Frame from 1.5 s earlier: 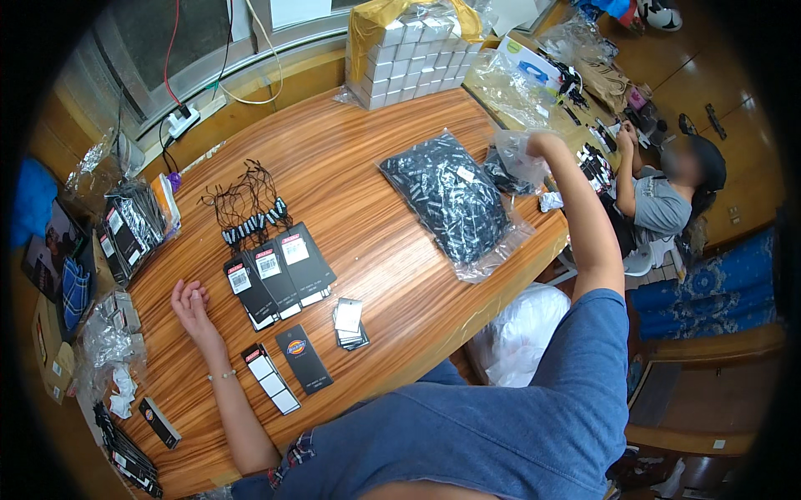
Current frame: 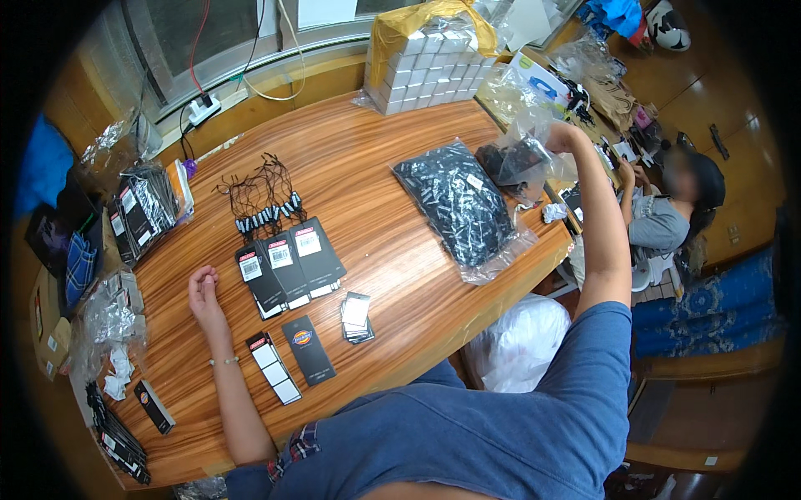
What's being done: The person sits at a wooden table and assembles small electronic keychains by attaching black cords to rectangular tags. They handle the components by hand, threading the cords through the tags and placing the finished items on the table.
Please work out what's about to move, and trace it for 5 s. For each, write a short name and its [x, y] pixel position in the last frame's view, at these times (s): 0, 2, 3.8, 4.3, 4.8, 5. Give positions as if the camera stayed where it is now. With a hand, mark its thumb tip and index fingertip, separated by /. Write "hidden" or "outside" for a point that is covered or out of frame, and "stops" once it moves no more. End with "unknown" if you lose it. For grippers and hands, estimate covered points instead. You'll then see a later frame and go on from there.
bunch of black cords: [528, 152] [544, 126] [617, 57] [582, 105] [522, 181] [491, 218]
open clear plastic bag of cords: [519, 157] [510, 140] [508, 151] stops
right hand: [540, 147]/[539, 145] [561, 106]/[549, 86] [660, 22]/[648, 11] unknown

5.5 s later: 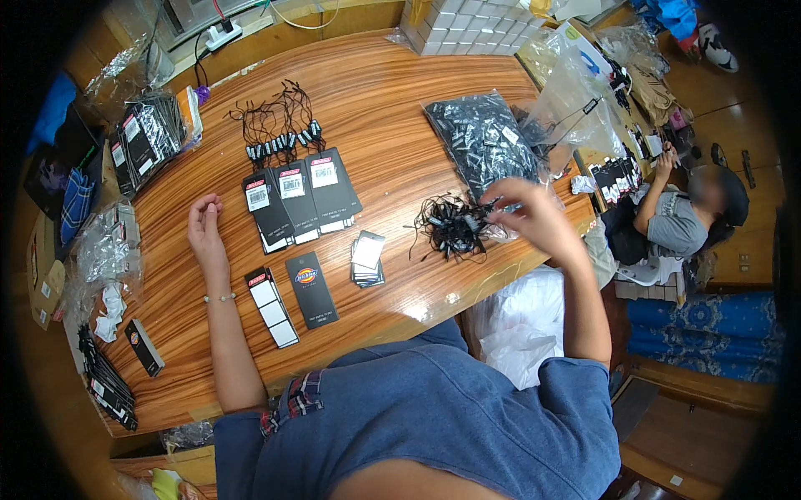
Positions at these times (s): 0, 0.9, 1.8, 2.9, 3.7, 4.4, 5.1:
single black cord with plastic seal: [577, 120] [631, 126] hidden hidden hidden hidden hidden
left hand: [211, 204]/[214, 197] [212, 204]/[215, 196] [214, 202]/[217, 195] [303, 414]/[302, 407] unknown
right hand: [499, 213]/[494, 198] [656, 117]/[637, 124] [542, 144]/[568, 140] [445, 205]/[435, 203] [251, 344]/[242, 333] [240, 308]/[214, 277] [237, 316]/[217, 276]

